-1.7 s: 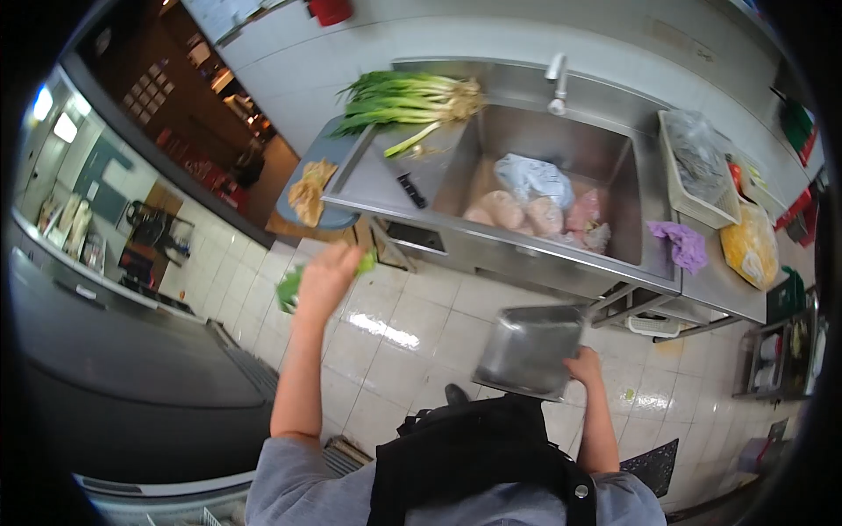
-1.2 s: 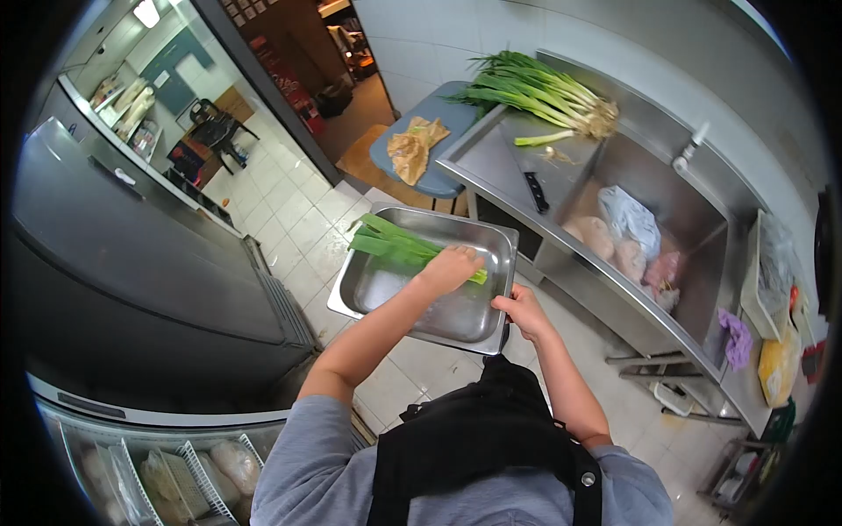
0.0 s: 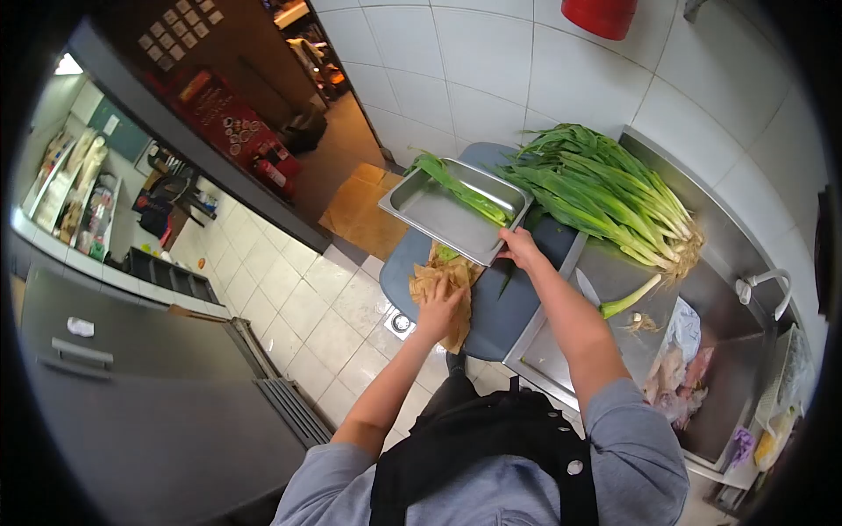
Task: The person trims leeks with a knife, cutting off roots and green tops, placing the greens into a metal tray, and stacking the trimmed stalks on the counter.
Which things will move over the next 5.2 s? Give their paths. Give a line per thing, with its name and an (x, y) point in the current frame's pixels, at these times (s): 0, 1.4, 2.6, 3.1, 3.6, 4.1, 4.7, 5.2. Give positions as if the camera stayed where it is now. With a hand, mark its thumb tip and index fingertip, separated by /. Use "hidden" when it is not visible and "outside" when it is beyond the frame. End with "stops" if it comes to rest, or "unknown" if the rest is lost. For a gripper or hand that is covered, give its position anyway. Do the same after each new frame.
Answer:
rectangular metal tray: (455, 210) (484, 203) stops
black-handled kitchen knife: (588, 289) (588, 289) (589, 332) (591, 312) (590, 328) (676, 381) (646, 371) (619, 358)
crumpled brown bag: (445, 292) (443, 271) (453, 277) stops
cut green leek tops: (460, 189) (483, 181) stops
trimmed leek stalk: (630, 297) (630, 297) (637, 287) (568, 247) (560, 280) (618, 312) stops
leek: hidden hidden hidden hidden hidden hidden (618, 259) (580, 285)
left hand: (456, 316)/(461, 286) (423, 281)/(453, 276) (614, 295)/(610, 290) (547, 282)/(551, 284) (530, 298)/(517, 293) (617, 298)/(629, 278) (635, 283)/(641, 270) (608, 315)/(610, 302)
right hand: (497, 232)/(496, 231) (447, 325)/(450, 320) (609, 383)/(620, 371) (604, 368)/(620, 356) (608, 375)/(620, 365) (659, 424)/(659, 425) (648, 414)/(673, 395) (615, 418)/(639, 395)

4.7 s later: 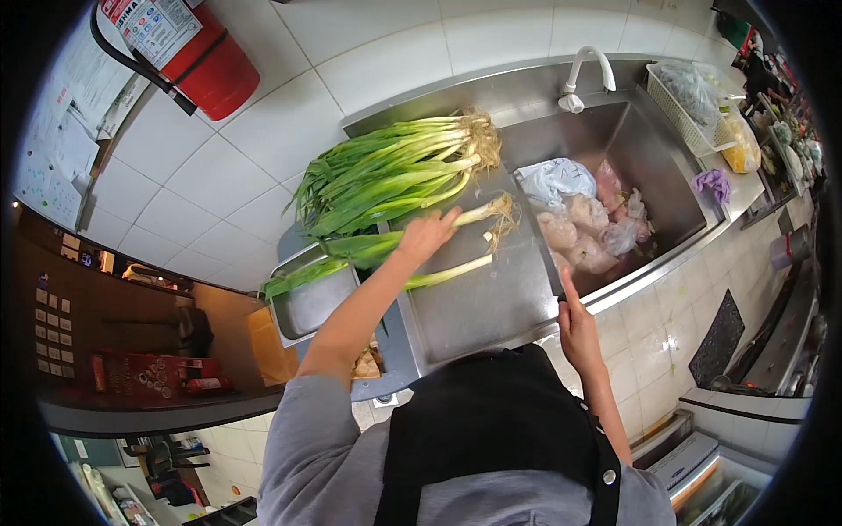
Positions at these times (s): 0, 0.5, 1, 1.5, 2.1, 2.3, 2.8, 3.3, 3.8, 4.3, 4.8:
black-handled kitchen knife: (549, 263) (518, 280) (521, 280) (519, 273) (513, 244) (533, 238) (501, 259) (450, 277) (432, 264) (470, 247) (492, 264)
leek: (421, 233) (413, 281) (423, 279) (422, 277) (421, 276) (421, 272) (415, 267) (425, 245) (450, 249) (461, 248) (461, 248)
cut green leek tops: hidden hidden hidden hidden hidden hidden hidden hidden hidden (185, 284) (298, 291)
left hand: (453, 231)/(448, 217) (458, 274)/(449, 265) (478, 262)/(479, 244) (477, 261)/(479, 246) (468, 275)/(471, 235) (419, 302)/(411, 251) (413, 289)/(402, 267) (411, 272)/(401, 258) (431, 281)/(421, 271) (222, 270)/(220, 253) (343, 287)/(338, 262)
right hand: (563, 307)/(567, 272) (543, 334)/(539, 302) (545, 339)/(543, 305) (543, 325)/(539, 291) (525, 290)/(523, 260) (545, 287)/(546, 256) (520, 305)/(518, 269) (492, 330)/(481, 296) (463, 310)/(451, 277) (495, 301)/(487, 267) (502, 326)/(502, 290)

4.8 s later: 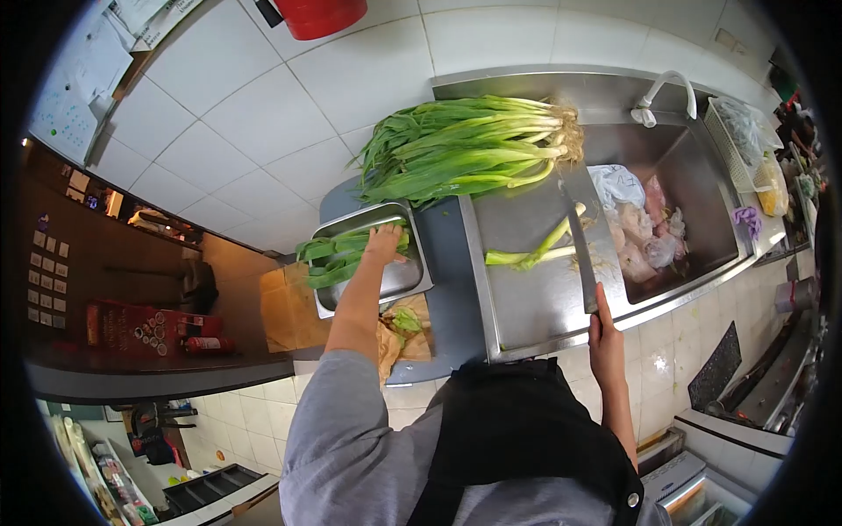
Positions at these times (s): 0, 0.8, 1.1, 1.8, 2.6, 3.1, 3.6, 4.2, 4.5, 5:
black-handled kitchen knife: (583, 258) (641, 234) (647, 242) (635, 252) (600, 222) (644, 245) (658, 253) (609, 269) (608, 270) (595, 260)
trimmed leek stalk: (529, 256) (529, 256) (534, 274) (543, 320) stops
leek: (554, 237) (554, 229) (543, 263) (547, 302) stops
leek: hidden hidden hidden hidden hidden (494, 176) (511, 192) (503, 249) stops
leek root trimmings: (589, 246) (589, 246) (589, 246) (591, 250) (391, 317) hidden hidden hidden hidden hidden
left hand: (400, 259)/(398, 231) (536, 248)/(540, 232) (517, 278)/(526, 263) (595, 270)/(595, 244) (418, 328)/(414, 318) (532, 171)/(534, 152) (534, 199)/(534, 184) (566, 249)/(564, 236) stops
right hand: (594, 319)/(602, 284) (641, 294)/(654, 262) (649, 303)/(659, 272) (647, 299)/(651, 268) (623, 269)/(619, 239) (654, 299)/(661, 271) (661, 311)/(670, 281) (621, 324)/(625, 293) (621, 325)/(625, 292) (606, 309)/(610, 277)

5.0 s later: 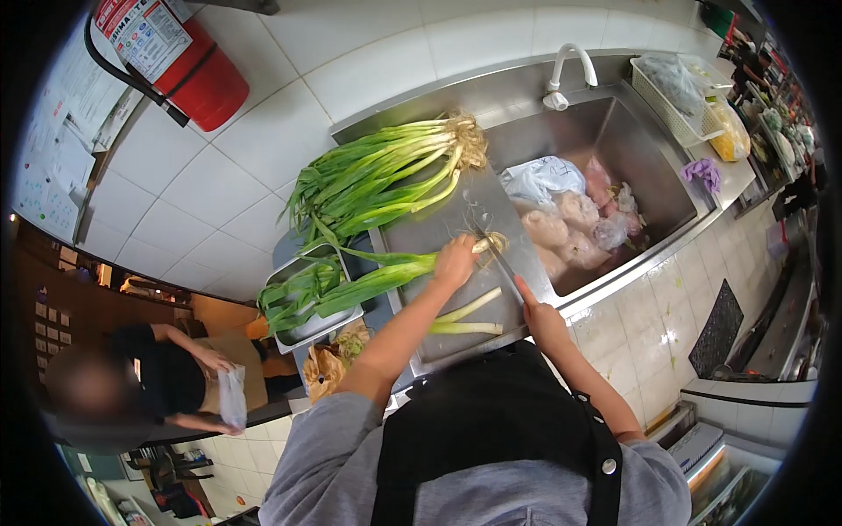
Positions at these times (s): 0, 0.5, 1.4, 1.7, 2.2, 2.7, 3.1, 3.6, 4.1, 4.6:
black-handled kitchen knife: (501, 262) (523, 262) (450, 276) (440, 270) (443, 259) (467, 237) (487, 228) (479, 229) (482, 221) (509, 246)
leek: (414, 268) (433, 259) (423, 256) (419, 260) (471, 250) (471, 250) (477, 247) (435, 314) stops
cut green leek tops: hidden hidden hidden hidden (298, 281) (271, 310) (301, 306) stops
thin curved leek: hidden hidden hidden hidden hidden hidden hidden hidden (391, 214) (398, 261)
left hand: (478, 257)/(473, 246) (443, 279)/(442, 216) (416, 275)/(403, 262) (419, 277)/(405, 266) (327, 271)/(313, 248) (312, 288)/(300, 250) (474, 270)/(465, 254) (414, 333)/(418, 306) (415, 216)/(411, 193) (423, 268)/(433, 253)
right hand: (525, 307)/(521, 275) (535, 306)/(536, 273) (488, 325)/(479, 291) (475, 316)/(466, 282) (468, 297)/(459, 265) (497, 288)/(492, 251) (515, 274)/(509, 237) (514, 268)/(504, 234) (516, 266)/(507, 233) (540, 290)/(533, 257)

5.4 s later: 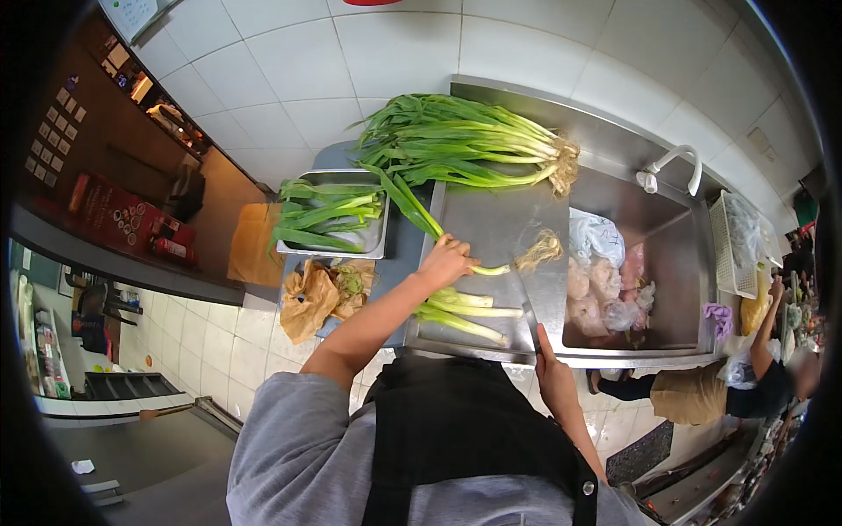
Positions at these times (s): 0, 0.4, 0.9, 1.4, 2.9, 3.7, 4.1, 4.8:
black-handled kitchen knife: (526, 305) (524, 302) (536, 282) (503, 291) (518, 262) (556, 249) (556, 227) (587, 245)
thin curved leek: (441, 238) (420, 230) (446, 234) (457, 245) (510, 233) (474, 292) (475, 304) (475, 304)
left hand: (468, 277)/(477, 267) (466, 247)/(471, 236) (476, 253)/(488, 203) (468, 252)/(466, 238) (445, 217)/(447, 187) (464, 313)/(468, 285) (479, 289)/(482, 254) (500, 149)/(512, 138)
right hand: (538, 358)/(544, 327) (534, 357)/(540, 325) (542, 340)/(554, 306) (514, 340)/(523, 307) (522, 318)/(534, 284) (561, 303)/(573, 274) (560, 280)/(571, 251) (586, 296)/(599, 268)

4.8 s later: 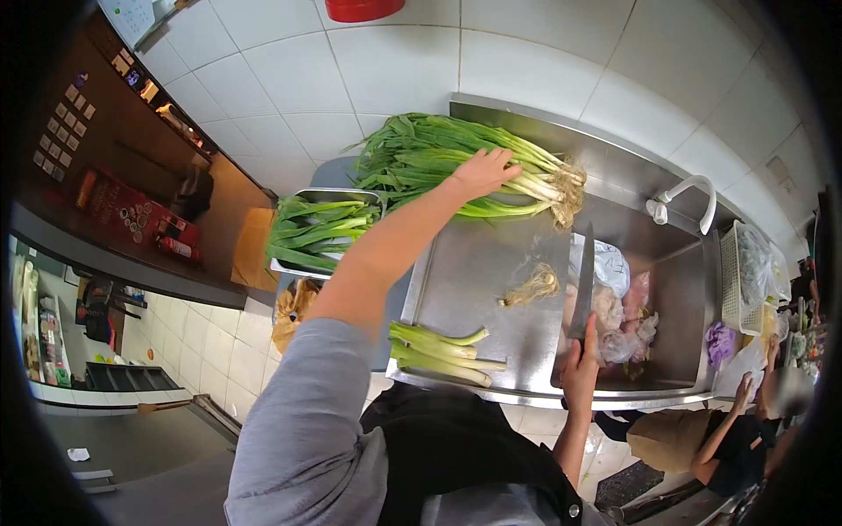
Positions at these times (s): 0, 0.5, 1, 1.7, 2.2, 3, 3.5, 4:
black-handled kitchen knife: (583, 289) (521, 315) (577, 301) (594, 320) (547, 284) (548, 317) (544, 331) (540, 312)
small bunch of leeks: (480, 176) (370, 49) (446, 226) (426, 233) (426, 233) (439, 228) (440, 246) (432, 258)
leek root trimmings: (531, 285) (531, 285) (531, 285) (546, 276) (369, 302) hidden hidden hidden
left hand: (498, 178)/(511, 167) (398, 49)/(410, 8) (509, 247)/(522, 235) (549, 292)/(558, 282) (377, 323)/(373, 299) (494, 262)/(512, 233) (500, 275)/(502, 259) (497, 272)/(497, 262)
right hand: (575, 344)/(593, 315) (531, 368)/(541, 336) (572, 359)/(589, 330) (583, 368)/(601, 343) (549, 339)/(562, 308) (540, 365)/(556, 335) (533, 384)/(554, 353) (528, 361)/(549, 330)

